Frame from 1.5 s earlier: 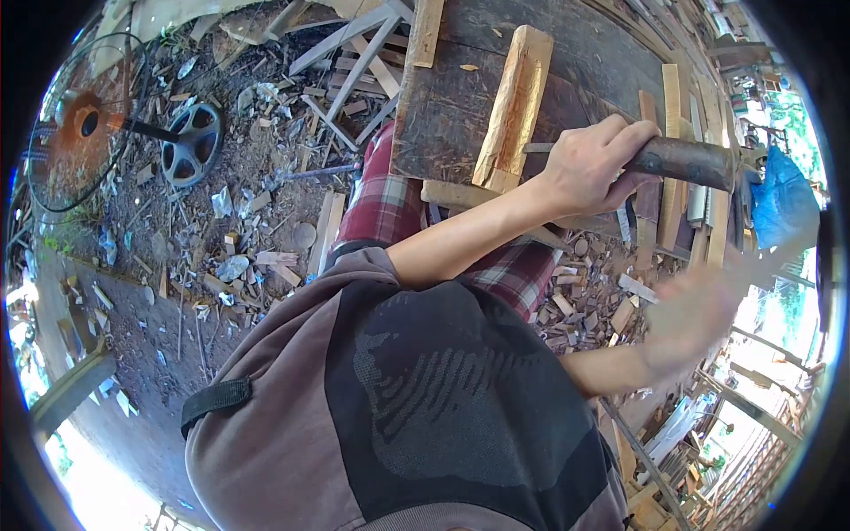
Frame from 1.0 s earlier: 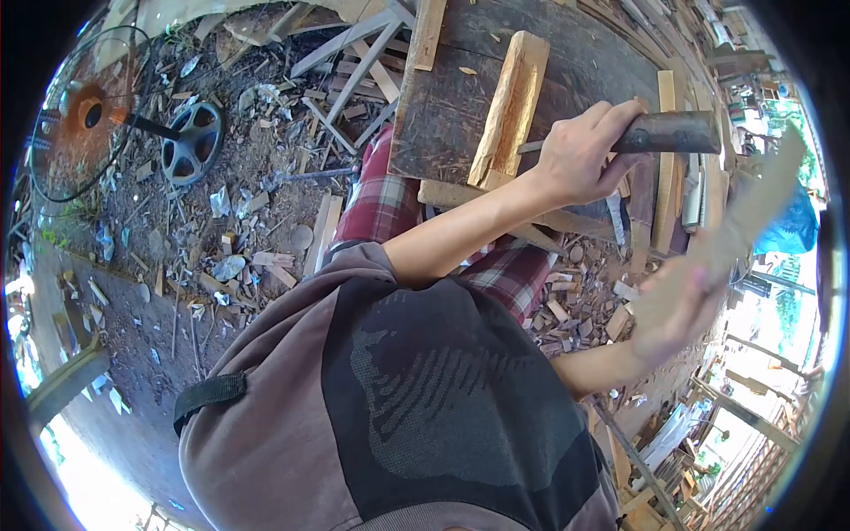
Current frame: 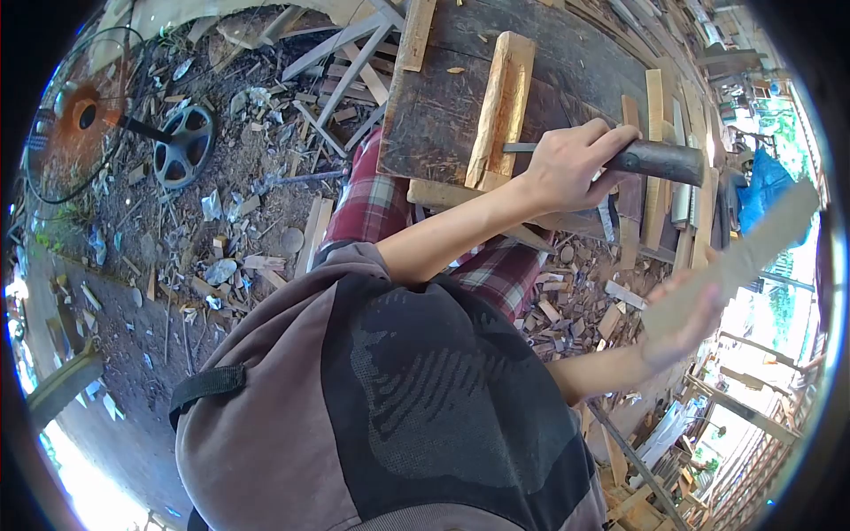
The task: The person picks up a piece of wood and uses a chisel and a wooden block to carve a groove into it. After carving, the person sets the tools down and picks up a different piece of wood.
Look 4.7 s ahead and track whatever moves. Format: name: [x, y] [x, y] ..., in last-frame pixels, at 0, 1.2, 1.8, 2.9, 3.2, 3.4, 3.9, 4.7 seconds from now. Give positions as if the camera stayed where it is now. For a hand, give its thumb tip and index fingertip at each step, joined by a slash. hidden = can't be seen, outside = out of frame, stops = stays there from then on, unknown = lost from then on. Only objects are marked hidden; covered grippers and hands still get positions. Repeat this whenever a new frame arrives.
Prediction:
long wooden mallet block: [737, 263] [713, 247] [743, 296] [751, 312] [751, 306] [750, 306] [745, 256] [781, 309]
left hand: [625, 178]/[632, 133] [625, 167]/[618, 115] [627, 180]/[631, 134] [630, 182]/[629, 130] [626, 167]/[620, 114] stops
right hand: [718, 285]/[711, 250] [707, 290]/[710, 247] [726, 281]/[733, 243] [746, 331]/[738, 283] [744, 324]/[733, 282] [746, 329]/[738, 282] [719, 289]/[720, 241] [786, 314]/[788, 253]

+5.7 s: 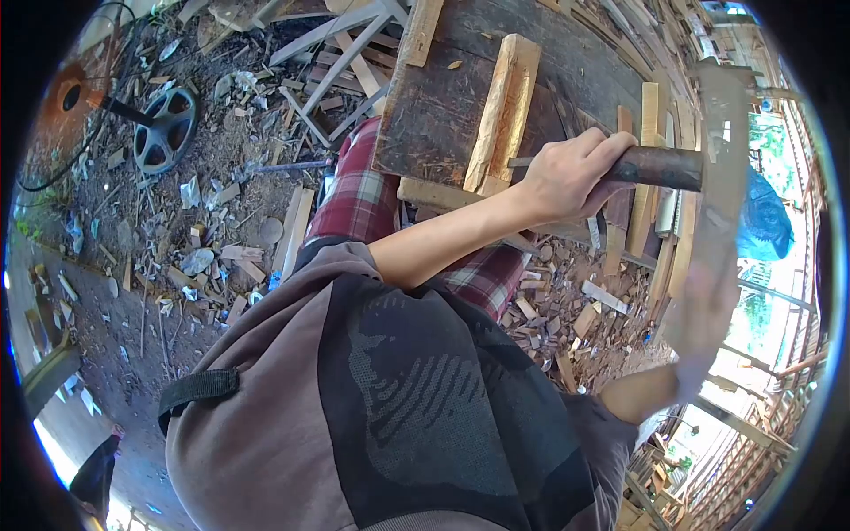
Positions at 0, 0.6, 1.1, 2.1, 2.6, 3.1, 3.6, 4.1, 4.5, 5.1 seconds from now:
chisel with a dark handle: [620, 163] [622, 169] [623, 162] [611, 131] [621, 158] [622, 154] [626, 162] [626, 146] [626, 138] [632, 147]
long wooden mallet block: [720, 212] [714, 235] [733, 251] [749, 268] [774, 311] [771, 294] [772, 324] [760, 289] stops
left hand: [622, 186]/[628, 138] [621, 188]/[631, 144] [625, 183]/[632, 134] [615, 155]/[612, 103] [617, 180]/[621, 129] [619, 176]/[626, 128] [624, 180]/[638, 136] [631, 170]/[637, 119] [631, 165]/[637, 108] [634, 163]/[651, 117]
right hand: [710, 282]/[721, 233] [708, 298]/[722, 272] [719, 299]/[718, 260] [732, 338]/[721, 285] [713, 288]/[722, 254] [756, 321]/[750, 285] [758, 361]/[759, 308] [738, 338]/[734, 294] [736, 339]/[732, 297] [738, 338]/[734, 302]

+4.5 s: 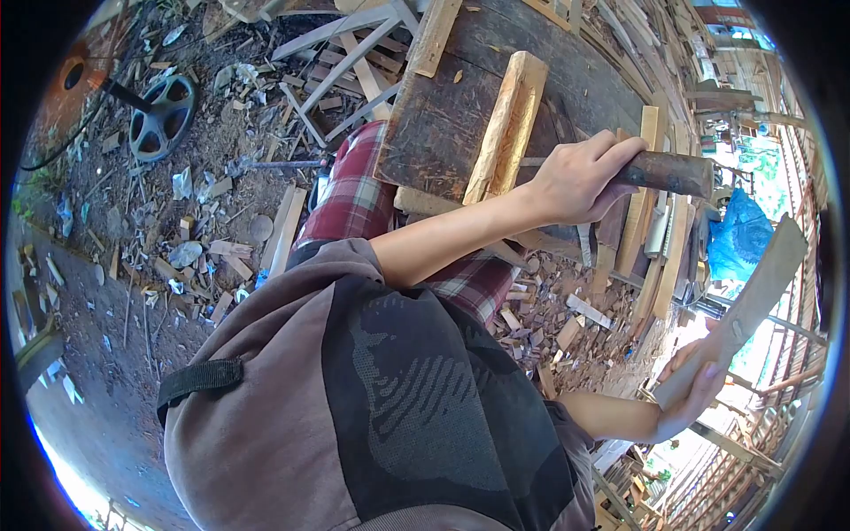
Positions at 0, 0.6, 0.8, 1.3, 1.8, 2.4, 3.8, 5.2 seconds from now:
long wooden mallet block: [740, 320] [743, 317] [752, 332] [711, 237] [747, 317] [750, 296] [713, 280] [728, 241]
left hand: [630, 193]/[642, 140] [633, 191]/[655, 149] [638, 184]/[656, 141] [635, 195]/[656, 161] [637, 192]/[656, 155] [636, 195]/[658, 162] [633, 182]/[657, 140] [632, 183]/[653, 140]
right hand: [719, 362]/[718, 322] [722, 362]/[719, 326] [740, 357]/[737, 315] [711, 285]/[727, 261] [743, 324]/[745, 291] [741, 315]/[735, 277] [703, 303]/[696, 281] [717, 282]/[726, 256]

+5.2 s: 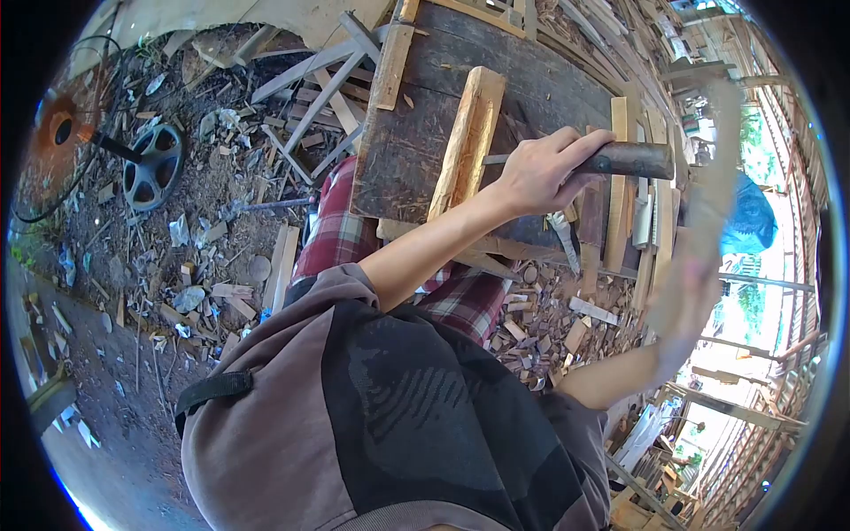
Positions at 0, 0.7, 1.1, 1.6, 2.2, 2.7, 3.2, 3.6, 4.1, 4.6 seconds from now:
chisel with a dark handle: [594, 158] [598, 164] [591, 168] [596, 174] [592, 139] [593, 158] [592, 164] [599, 154] [589, 129] [590, 137]
long wooden mallet block: [704, 219] [732, 270] [722, 271] [714, 270] [719, 278] [671, 214] [755, 271] [745, 258] [713, 242] [706, 240]
left hand: [595, 180]/[608, 134] [603, 183]/[619, 136] [592, 184]/[607, 139] [592, 190]/[611, 147] [595, 159]/[604, 112] [597, 179]/[612, 134] [594, 181]/[610, 137] [602, 171]/[620, 127] [593, 152]/[599, 100] [591, 158]/[604, 110]
right hand: [696, 264]/[706, 234] [716, 300]/[709, 274] [712, 300]/[700, 274] [702, 299]/[695, 271] [705, 308]/[700, 280] [666, 275]/[689, 253] [727, 282]/[720, 246] [733, 289]/[718, 258] [706, 271]/[693, 249] [700, 273]/[690, 253]

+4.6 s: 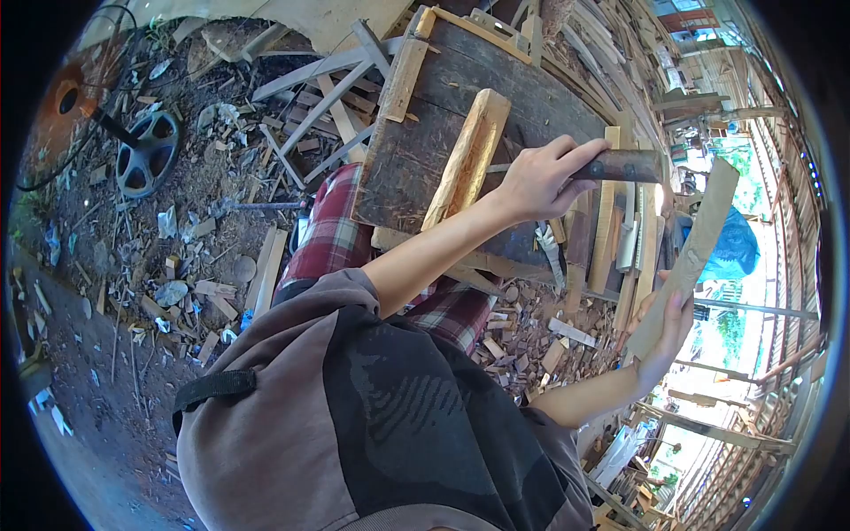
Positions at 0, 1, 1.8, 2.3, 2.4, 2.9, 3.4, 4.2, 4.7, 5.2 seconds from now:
chisel with a dark handle: [588, 165] [589, 164] [590, 171] [591, 175] [580, 163] [609, 176] [593, 156] [587, 159] [586, 163] [585, 155]
long wooden mallet block: [689, 263] [686, 261] [690, 230] [667, 221] [657, 210] [715, 280] [712, 282] [738, 250] [676, 189] [737, 252]
left hand: [587, 184]/[604, 141] [587, 182]/[606, 136] [590, 189]/[612, 150] [591, 192]/[616, 158] [582, 182]/[605, 144] [603, 194]/[636, 157] [593, 176]/[613, 132] [591, 179]/[614, 144] [589, 179]/[614, 147] [587, 170]/[612, 137]
right hand: [682, 292]/[673, 274] [680, 293]/[672, 275] [688, 266]/[679, 245] [672, 272]/[664, 244] [658, 251]/[666, 235] [704, 298]/[692, 278] [700, 303]/[687, 282] [702, 270]/[687, 222] [679, 222]/[675, 211] [726, 267]/[709, 246]

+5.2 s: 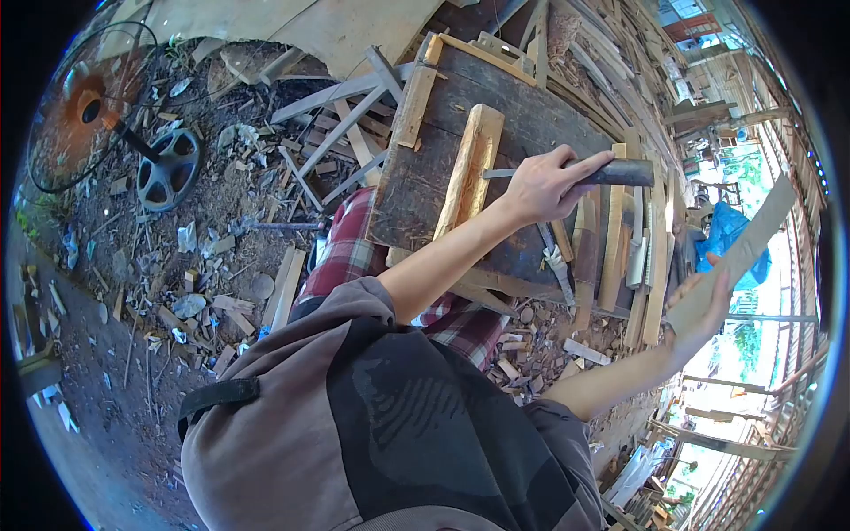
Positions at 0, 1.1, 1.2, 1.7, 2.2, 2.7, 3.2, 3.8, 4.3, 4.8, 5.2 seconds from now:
chisel with a dark handle: [584, 174] [585, 159] [587, 161] [585, 151] [585, 160] [596, 157] [631, 228] [585, 250] [558, 262] hidden hidden
long wooden mallet block: [737, 258] [717, 277] [736, 285] [726, 271] [742, 260] [678, 193] [589, 332] [578, 358] [622, 290] [585, 216] [638, 265]
left hand: [588, 188]/[609, 154] [587, 175]/[603, 135] [587, 177]/[605, 138] [590, 168]/[606, 127] [586, 172]/[603, 134] [589, 167]/[602, 138] [623, 240]/[643, 216] [565, 282]/[585, 269] [538, 257]/[559, 249] [545, 280]/[544, 241] [538, 230]/[559, 191]
right hand: [726, 274]/[710, 254] [709, 298]/[697, 283] [727, 302]/[716, 282] [716, 286]/[705, 270] [703, 267]/[687, 236] [667, 222]/[659, 216] [569, 354]/[561, 353] [561, 371]/[557, 371] [606, 303]/[610, 309] [574, 224]/[583, 235] [643, 301]/[644, 286]

